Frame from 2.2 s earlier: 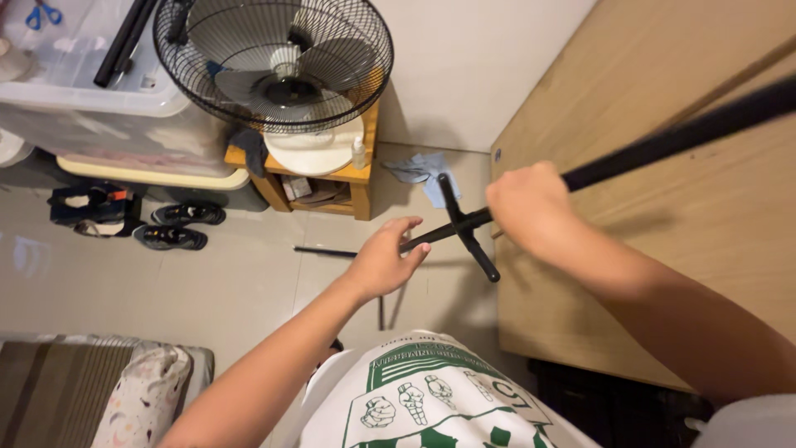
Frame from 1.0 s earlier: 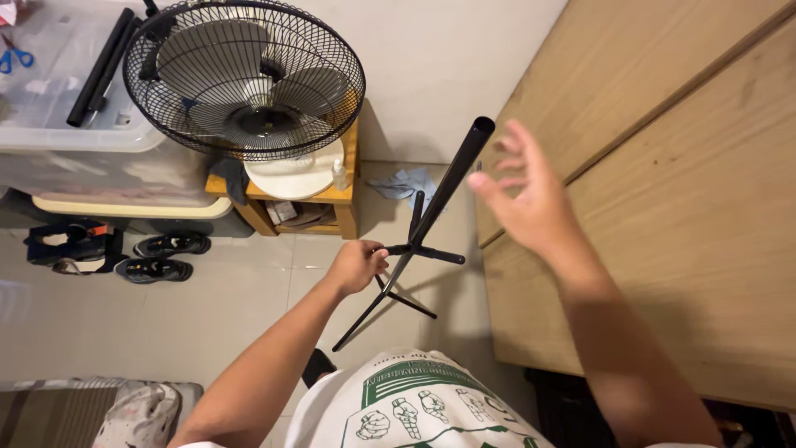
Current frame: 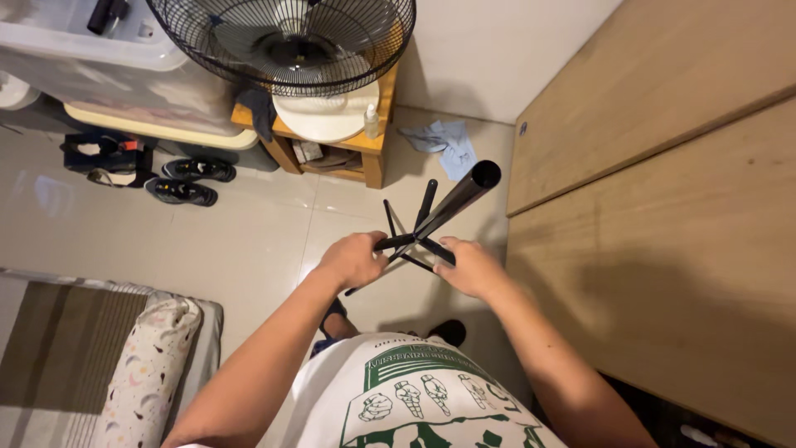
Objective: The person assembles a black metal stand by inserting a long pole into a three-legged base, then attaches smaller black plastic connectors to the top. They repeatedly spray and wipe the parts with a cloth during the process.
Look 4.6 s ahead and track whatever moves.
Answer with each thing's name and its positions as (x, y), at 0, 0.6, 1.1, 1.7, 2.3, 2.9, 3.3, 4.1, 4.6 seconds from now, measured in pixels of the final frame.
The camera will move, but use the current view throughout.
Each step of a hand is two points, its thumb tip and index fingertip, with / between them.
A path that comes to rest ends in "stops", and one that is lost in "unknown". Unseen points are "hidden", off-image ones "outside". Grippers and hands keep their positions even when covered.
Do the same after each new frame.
black metal stand with three-legged base: (415, 238) (414, 240) (414, 237) (414, 237) (421, 235) (429, 233) (433, 236) (433, 233) (440, 251)
left hand: (380, 258)/(382, 245) (397, 253)/(395, 243) (396, 255)/(395, 247) (383, 266)/(393, 250) (379, 236)/(385, 232) (394, 260)/(402, 253) (385, 246)/(386, 232) (312, 239)/(311, 225) (229, 175)/(232, 163)
right hand: (436, 268)/(440, 241) (427, 255)/(427, 245) (427, 249)/(425, 238) (430, 249)/(426, 237) (438, 237)/(454, 213) (445, 218)/(456, 203) (457, 219)/(460, 201) (418, 251)/(412, 248) (376, 161)/(373, 157)

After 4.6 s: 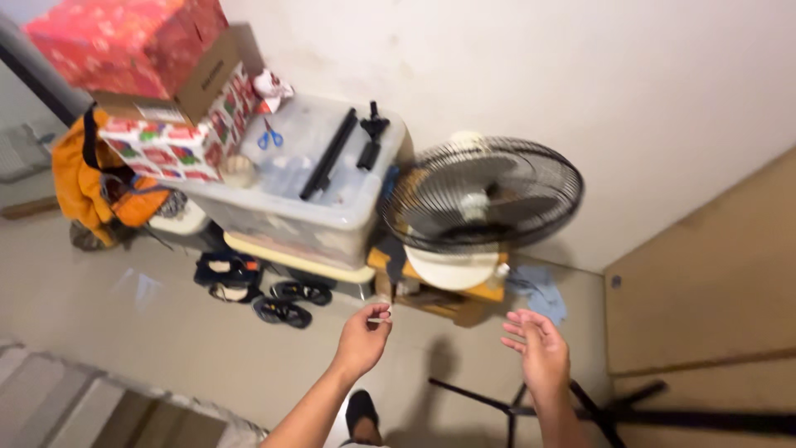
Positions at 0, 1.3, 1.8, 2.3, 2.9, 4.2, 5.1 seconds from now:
black plastic three-pronged connector: (374, 128) (374, 128) (369, 113) (335, 179) (374, 348) outside outside
small clear spray bottle: (499, 276) hidden hidden (492, 327) (479, 395) outside outside
left hand: (388, 320)/(386, 307) (372, 136)/(369, 115) (365, 125)/(363, 123) (329, 179)/(334, 184) (363, 345)/(376, 336) outside outside
right hand: (528, 318)/(518, 312) (488, 276)/(504, 276) (485, 287)/(500, 290) (479, 312)/(488, 314) (520, 344)/(470, 375) outside outside

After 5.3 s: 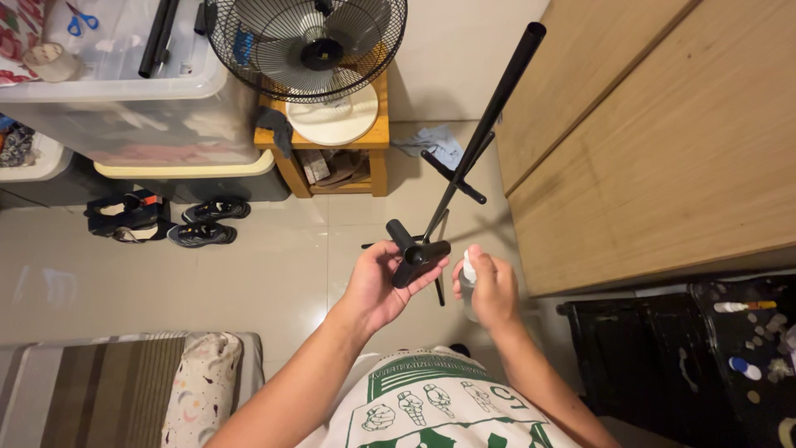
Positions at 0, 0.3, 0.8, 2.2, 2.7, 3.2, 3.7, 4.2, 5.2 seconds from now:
black plastic three-pronged connector: (415, 254) (418, 268) (417, 270) (135, 177) (118, 125) (122, 112) (146, 127) (160, 141) (275, 175)
small clear spray bottle: (469, 281) (476, 273) (482, 273) (204, 91) (154, 13) (151, 22) (138, 13) stops
dark grey cloth: (275, 127) (275, 127) (275, 127) (275, 127) (275, 127) (275, 127) (275, 127) (286, 140) (261, 187)
left hand: (397, 244)/(428, 249) (402, 251)/(435, 261) (403, 252)/(432, 264) (111, 172)/(150, 168) (101, 122)/(126, 123) (107, 107)/(134, 109) (136, 121)/(153, 126) (150, 136)/(171, 141) (262, 178)/(266, 185)
right hand: (477, 249)/(458, 278) (477, 244)/(464, 279) (478, 241)/(471, 279) (200, 78)/(207, 82) (139, 8)/(153, 11) (138, 20)/(155, 18) (216, 110)/(225, 108) (286, 136)/(295, 139) (263, 195)/(283, 173)

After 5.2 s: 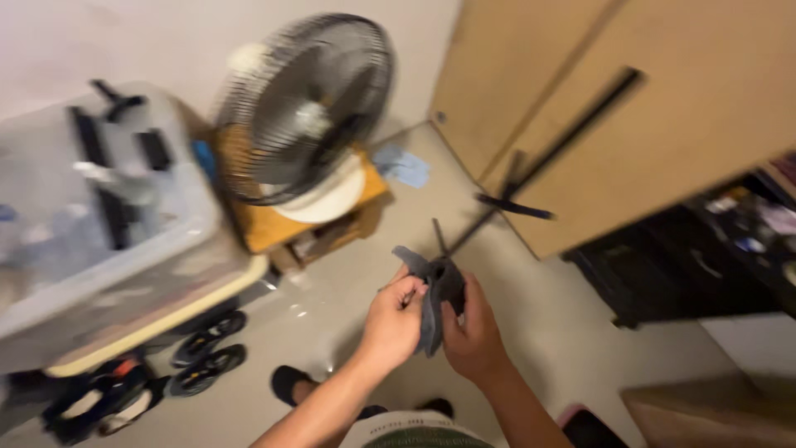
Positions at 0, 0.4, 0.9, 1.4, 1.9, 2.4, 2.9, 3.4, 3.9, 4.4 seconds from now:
black plastic three-pronged connector: (440, 280) (589, 317) (642, 259) (615, 230) (631, 219) (641, 216) (631, 218) (626, 217) (652, 224) (649, 215)
dark grey cloth: (430, 299) (617, 322) (687, 261) (649, 208) (661, 238) (653, 231) (642, 241) (633, 226) (642, 229) (645, 229)
left hand: (420, 290)/(425, 294) (587, 312)/(589, 319) (629, 253)/(629, 270) (634, 225)/(615, 232) (648, 212)/(612, 211) (638, 220)/(625, 222) (633, 221)/(626, 225) (584, 234)/(584, 224) (593, 236)/(612, 226) (633, 229)/(628, 209)
right hand: (447, 305)/(449, 274) (646, 306)/(629, 289) (660, 288)/(671, 259) (649, 233)/(667, 202) (694, 210)/(680, 216) (655, 234)/(634, 213) (627, 235)/(613, 214) (643, 190)/(620, 190) (656, 190)/(630, 187) (662, 186)/(639, 180)

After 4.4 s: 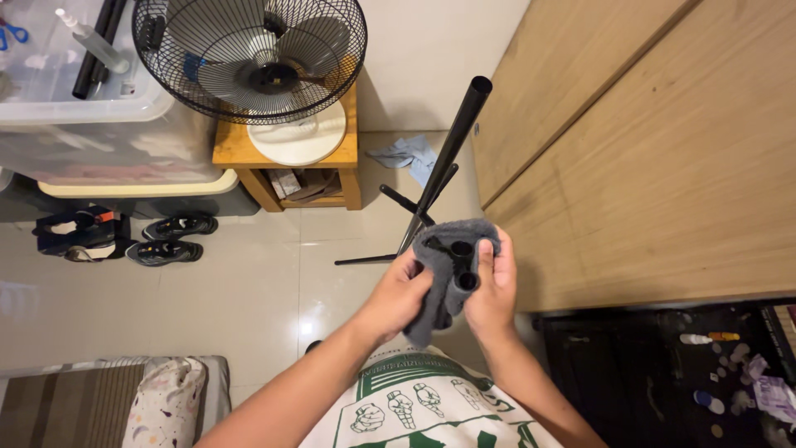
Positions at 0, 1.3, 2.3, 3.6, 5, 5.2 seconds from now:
black plastic three-pronged connector: (463, 264) (464, 264) (459, 267) (460, 258) (418, 204) (417, 187)
dark grey cloth: (443, 271) (456, 273) (450, 262) (431, 248) (201, 74) outside
left hand: (439, 267)/(451, 248) (439, 254)/(457, 236) (435, 244)/(454, 234) (432, 254)/(426, 236) (218, 65)/(202, 43) outside
right hand: (487, 241)/(477, 226) (476, 238)/(480, 229) (489, 241)/(471, 235) (461, 261)/(459, 237) (425, 203)/(424, 174) (426, 196)/(436, 165)

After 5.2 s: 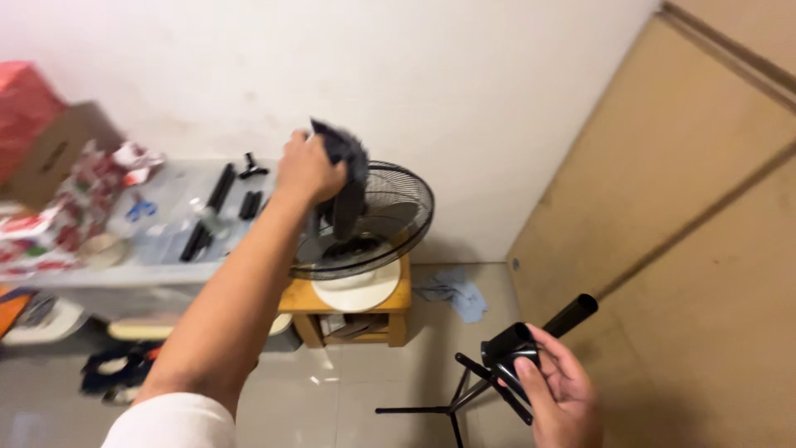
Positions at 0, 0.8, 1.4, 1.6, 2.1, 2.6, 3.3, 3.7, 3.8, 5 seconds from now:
black plastic three-pronged connector: (512, 353) (647, 323) (618, 287) (599, 270) (593, 270) (589, 278) (587, 277) (581, 281) (581, 282) (565, 272)
dark grey cloth: (345, 172) (359, 180) (356, 171) stops
left hand: (345, 162)/(321, 146) (349, 149)/(354, 141) (429, 189)/(409, 163) (558, 319)/(545, 251) (594, 305)/(592, 300) (594, 302)/(590, 301) (589, 304)/(585, 308) (588, 306)/(578, 310) (587, 306)/(578, 310) (567, 296)/(562, 297)
right hand: (525, 365)/(530, 332) (664, 334)/(674, 303) (630, 297)/(629, 262) (610, 286)/(599, 251) (603, 279)/(581, 249) (605, 289)/(577, 264) (609, 278)/(583, 246) (593, 282)/(568, 266) (592, 281)/(568, 266) (559, 267)/(589, 271)

